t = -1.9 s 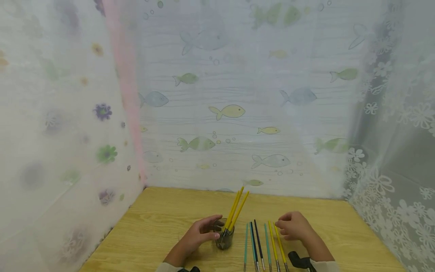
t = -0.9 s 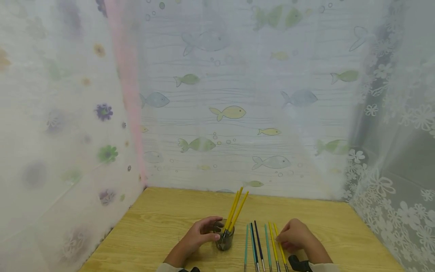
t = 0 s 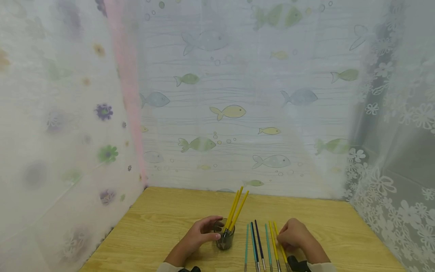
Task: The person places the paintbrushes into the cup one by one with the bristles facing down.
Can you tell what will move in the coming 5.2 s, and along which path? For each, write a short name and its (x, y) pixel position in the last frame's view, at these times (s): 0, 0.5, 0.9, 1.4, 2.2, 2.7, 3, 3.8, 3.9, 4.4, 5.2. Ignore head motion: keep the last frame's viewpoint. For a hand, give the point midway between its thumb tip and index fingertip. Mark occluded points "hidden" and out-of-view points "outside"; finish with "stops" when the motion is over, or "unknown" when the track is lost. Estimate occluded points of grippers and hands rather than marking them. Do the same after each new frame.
yellow paintbrush: (281, 246) (284, 244) (285, 240) (284, 229) (270, 209) (260, 204) (253, 205) (243, 211) (242, 213) (238, 219) (239, 220)
right hand: (277, 241) (278, 234) (277, 228) (277, 218) (268, 203) (257, 200) (253, 201) (241, 209) (240, 210) (236, 214) (238, 215)

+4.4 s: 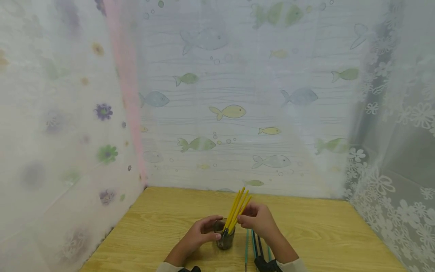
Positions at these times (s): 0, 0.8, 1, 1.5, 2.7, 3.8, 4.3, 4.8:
right hand: (236, 214) (238, 215) (240, 212) (252, 209) (276, 224) (269, 238) (270, 236) (273, 229)

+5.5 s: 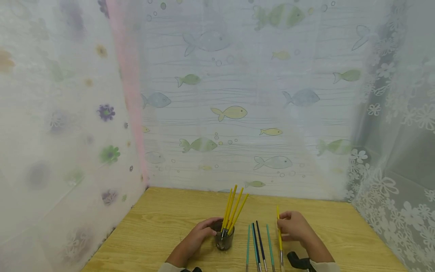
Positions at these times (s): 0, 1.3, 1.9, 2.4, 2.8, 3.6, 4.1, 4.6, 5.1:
yellow paintbrush: (280, 238) (270, 209) (265, 206) (257, 209) (250, 214) (241, 222) (242, 222) (239, 218) (239, 218)
right hand: (276, 221) (273, 201) (269, 198) (260, 202) (253, 207) (243, 215) (246, 213) (264, 210) (273, 216)

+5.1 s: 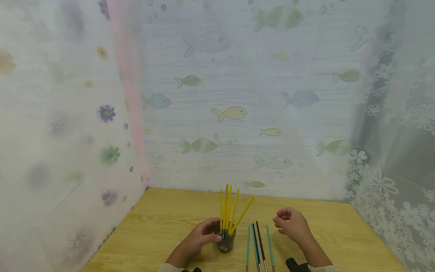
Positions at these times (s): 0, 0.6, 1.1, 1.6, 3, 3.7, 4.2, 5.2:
teal paintbrush: (271, 249) (271, 249) (271, 249) (269, 249) (270, 242) (269, 220) (268, 209) (251, 205)
right hand: (273, 217) (275, 230) (269, 237) (266, 240) (267, 232) (265, 209) (263, 200) (252, 199)

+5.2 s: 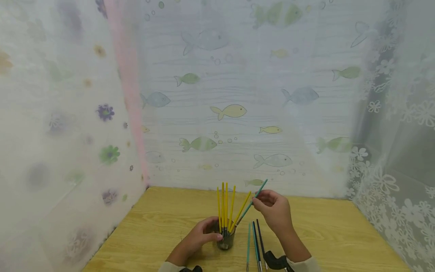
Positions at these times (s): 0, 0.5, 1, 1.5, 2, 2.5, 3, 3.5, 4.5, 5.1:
teal paintbrush: (251, 203) (244, 209) (239, 215) (238, 218) stops
right hand: (251, 197) (245, 202) (239, 209) (238, 212) (236, 214) (240, 211) (248, 208) (255, 210) (263, 230) (257, 236)

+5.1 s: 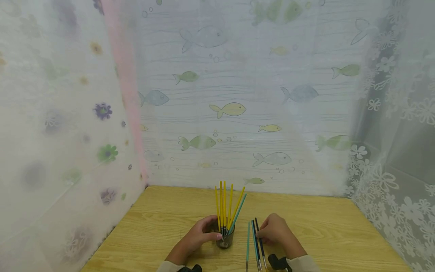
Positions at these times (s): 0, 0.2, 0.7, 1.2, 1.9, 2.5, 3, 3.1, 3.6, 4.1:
dark navy paintbrush: (261, 244) (261, 244) (265, 243) (266, 240) (263, 225) (261, 214) (254, 205) (254, 205) (250, 204) (241, 209)
right hand: (257, 234) (257, 235) (263, 235) (262, 231) (260, 214) (257, 205) (255, 197) (254, 196) (250, 197) (241, 204)

